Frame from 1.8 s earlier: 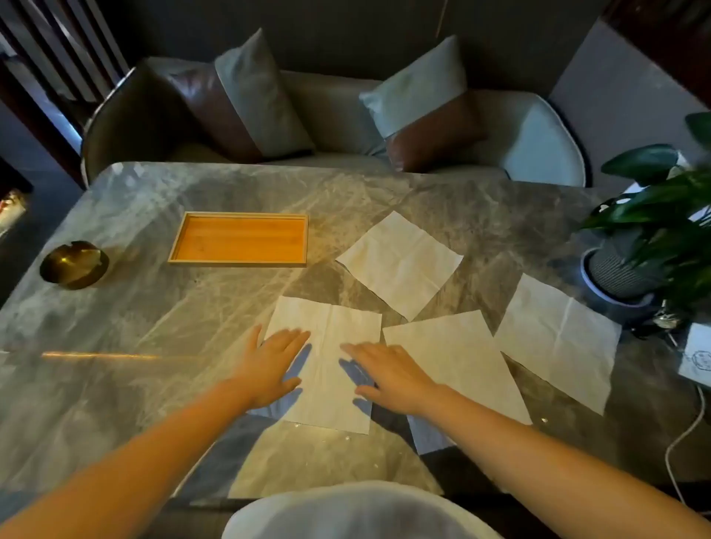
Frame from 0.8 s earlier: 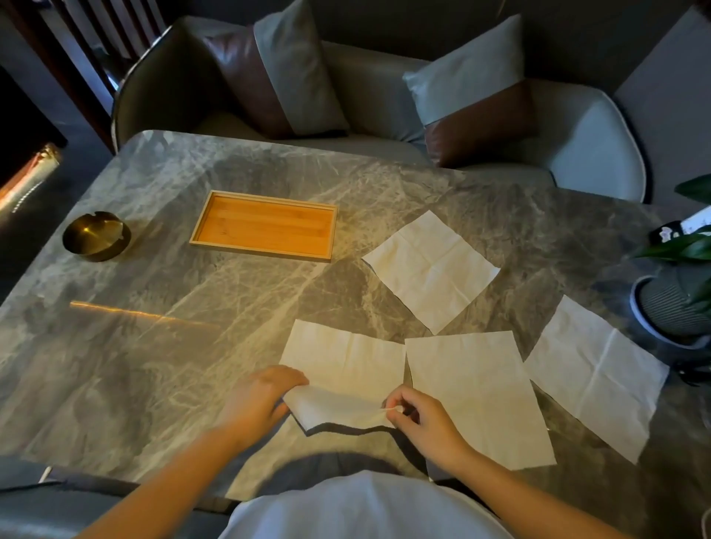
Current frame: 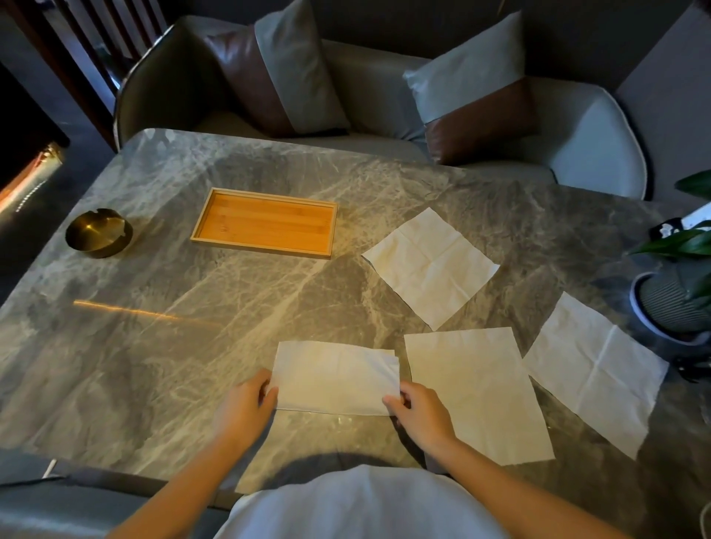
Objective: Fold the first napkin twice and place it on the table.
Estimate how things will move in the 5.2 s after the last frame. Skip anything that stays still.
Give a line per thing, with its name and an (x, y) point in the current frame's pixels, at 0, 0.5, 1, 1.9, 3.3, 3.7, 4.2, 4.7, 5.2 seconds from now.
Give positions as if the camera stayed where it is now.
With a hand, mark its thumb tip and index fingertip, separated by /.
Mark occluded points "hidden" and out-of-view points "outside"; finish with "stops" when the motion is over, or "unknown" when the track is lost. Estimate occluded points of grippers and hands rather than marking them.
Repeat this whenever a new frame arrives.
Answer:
left hand: (272, 386)/(274, 394) (296, 397)/(296, 375) (279, 398)/(277, 361) (297, 385)/(310, 364) (302, 402)/(320, 403) (307, 397)/(307, 410) (305, 393)/(309, 381) (316, 396)/(313, 363) (315, 400)/(307, 368)
right hand: (382, 395)/(390, 405) (364, 394)/(369, 364) (374, 403)/(360, 365) (365, 424)/(355, 399) (371, 408)/(368, 407) (368, 400)/(379, 415) (365, 395)/(377, 409) (363, 379)/(363, 357) (356, 393)/(354, 352)

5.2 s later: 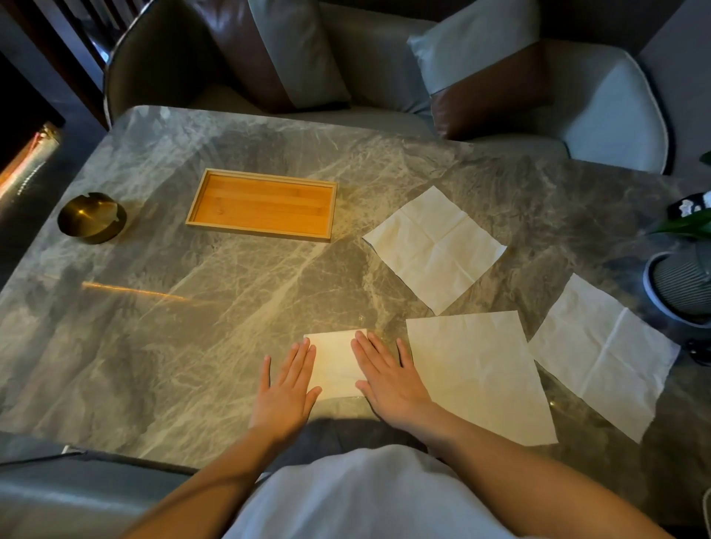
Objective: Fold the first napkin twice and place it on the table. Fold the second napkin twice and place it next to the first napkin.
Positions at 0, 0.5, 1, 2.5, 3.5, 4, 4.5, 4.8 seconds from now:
white paper napkin: (337, 365) (336, 363) (341, 365) (351, 368) stops
left hand: (316, 386)/(308, 353) (318, 382)/(308, 343) (369, 395)/(358, 344) (456, 473)/(443, 393) (431, 401)/(428, 404) (429, 400)/(425, 406) (487, 403)/(476, 361) (453, 409)/(450, 366)
right hand: (357, 377)/(355, 337) (355, 379)/(357, 337) (382, 400)/(391, 352) (529, 403)/(532, 404) (545, 392)/(548, 401) (542, 398)/(550, 399) (500, 401)/(494, 359) (525, 402)/(515, 361)

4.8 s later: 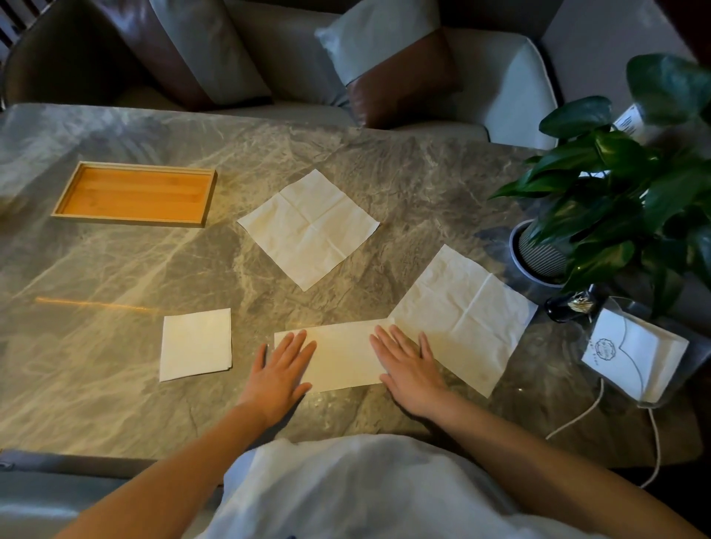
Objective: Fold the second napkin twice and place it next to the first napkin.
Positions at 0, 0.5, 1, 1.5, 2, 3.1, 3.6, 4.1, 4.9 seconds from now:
white paper napkin: (341, 356) (344, 354) (331, 351) (326, 348) (338, 349) (338, 354) stops
left hand: (310, 379)/(311, 338) (312, 377)/(310, 351) (318, 387)/(320, 354) (307, 382)/(318, 353) (306, 380)/(316, 370) (301, 375)/(302, 380) (307, 375)/(304, 366) (321, 376)/(316, 339) (329, 360)/(306, 348)
right hand: (382, 367)/(374, 329) (372, 380)/(385, 341) (366, 400)/(358, 377) (365, 370)/(364, 369) (362, 381)/(360, 365) (364, 364)/(365, 358) (366, 363)/(370, 346) (359, 374)/(356, 332) (363, 381)/(357, 337)

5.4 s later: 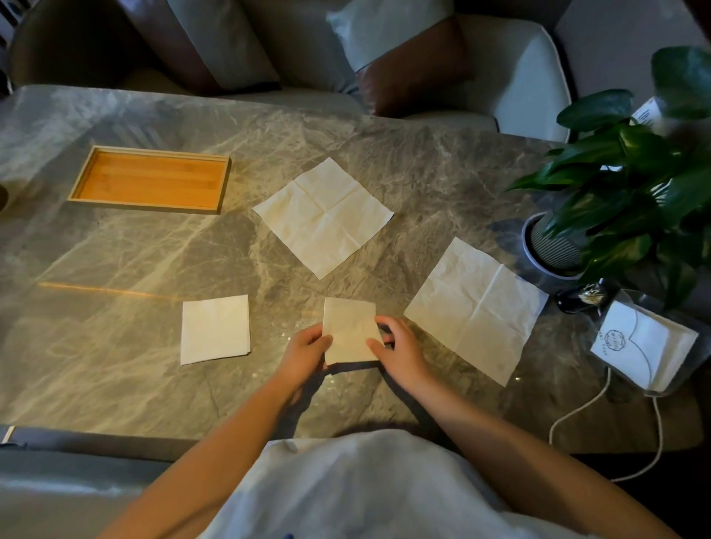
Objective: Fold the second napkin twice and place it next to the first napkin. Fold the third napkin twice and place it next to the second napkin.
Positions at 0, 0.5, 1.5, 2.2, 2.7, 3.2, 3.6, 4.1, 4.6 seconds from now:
white paper napkin: (350, 331) (281, 336) (221, 330) (224, 331) (221, 332) (222, 328) (215, 332) stops
white paper napkin: (477, 308) (477, 308) (477, 308) (477, 308) (477, 308) (477, 308) (477, 308) (477, 308) (461, 306)
left hand: (325, 346)/(345, 341) (246, 343)/(260, 334) (177, 341)/(191, 322) (185, 337)/(194, 314) (186, 335)/(185, 313) (228, 342)/(205, 298) (328, 335)/(313, 288) (429, 348)/(419, 299) (415, 341)/(422, 307)
right hand: (368, 338)/(374, 318) (316, 333)/(308, 333) (248, 328)/(247, 324) (247, 328)/(249, 319) (249, 331)/(250, 318) (262, 351)/(274, 310) (358, 360)/(374, 319) (461, 368)/(479, 334) (487, 372)/(485, 343)

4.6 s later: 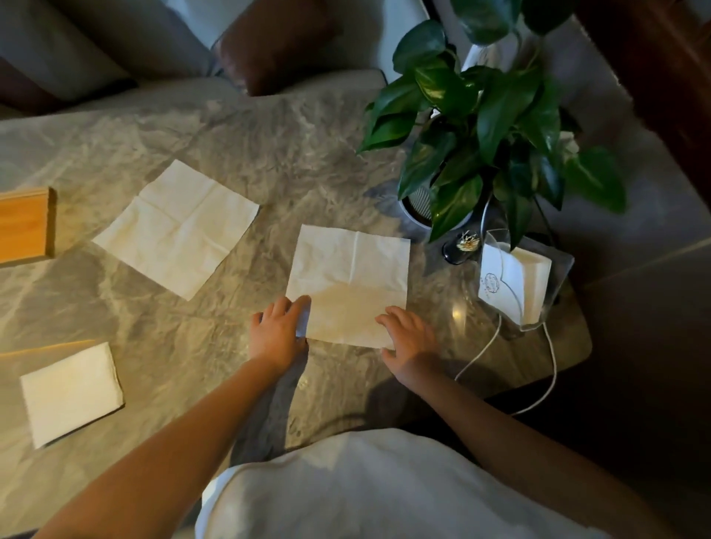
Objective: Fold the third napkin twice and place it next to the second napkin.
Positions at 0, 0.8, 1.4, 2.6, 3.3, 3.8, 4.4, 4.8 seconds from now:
white paper napkin: (349, 286) (314, 317) (299, 334) (300, 334) (298, 332) (304, 330) (312, 335) (303, 329)
left hand: (304, 337)/(305, 300) (272, 358)/(276, 338) (249, 360)/(251, 354) (239, 357)/(233, 352) (257, 391)/(262, 357) (287, 381)/(283, 348) (282, 373)/(289, 339) (278, 364)/(287, 352)
right hand: (383, 347)/(377, 318) (353, 352)/(353, 337) (356, 348)/(344, 335) (349, 339)/(355, 324) (350, 342)/(332, 311) (342, 358)/(342, 349) (346, 368)/(344, 357) (341, 350)/(338, 345)

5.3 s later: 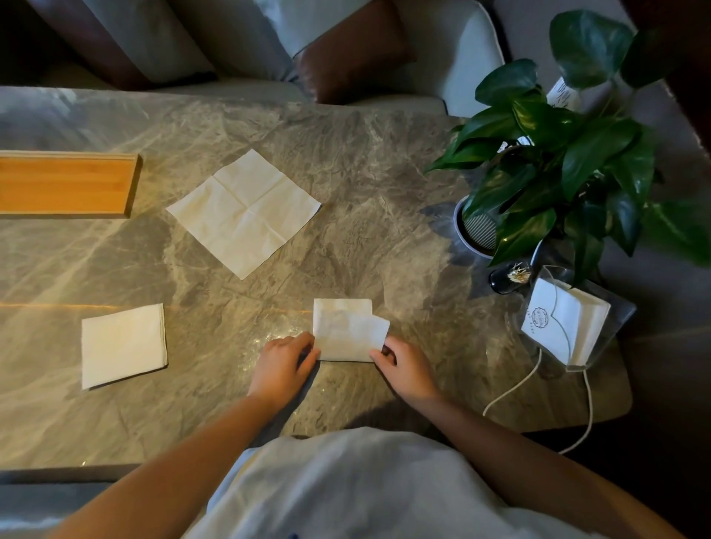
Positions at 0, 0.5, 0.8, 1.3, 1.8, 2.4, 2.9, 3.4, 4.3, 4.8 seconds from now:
white paper napkin: (347, 330) (346, 333) (345, 331) (343, 334) (341, 333) (341, 336) (347, 337) (344, 339) (244, 334) (147, 341)
left hand: (314, 347)/(313, 352) (308, 344)/(311, 350) (308, 342)/(311, 350) (306, 344)/(311, 347) (337, 350)/(334, 313) (316, 355)/(311, 317) (329, 346)/(320, 342) (315, 350)/(331, 352) (209, 352)/(219, 329) (110, 365)/(118, 340)
right hand: (371, 350)/(372, 349) (369, 344)/(374, 350) (362, 351)/(372, 339) (363, 352)/(374, 338) (339, 345)/(342, 306) (367, 354)/(369, 311) (366, 354)/(369, 310) (369, 358)/(368, 315) (296, 310)/(273, 328) (196, 308)/(172, 324)

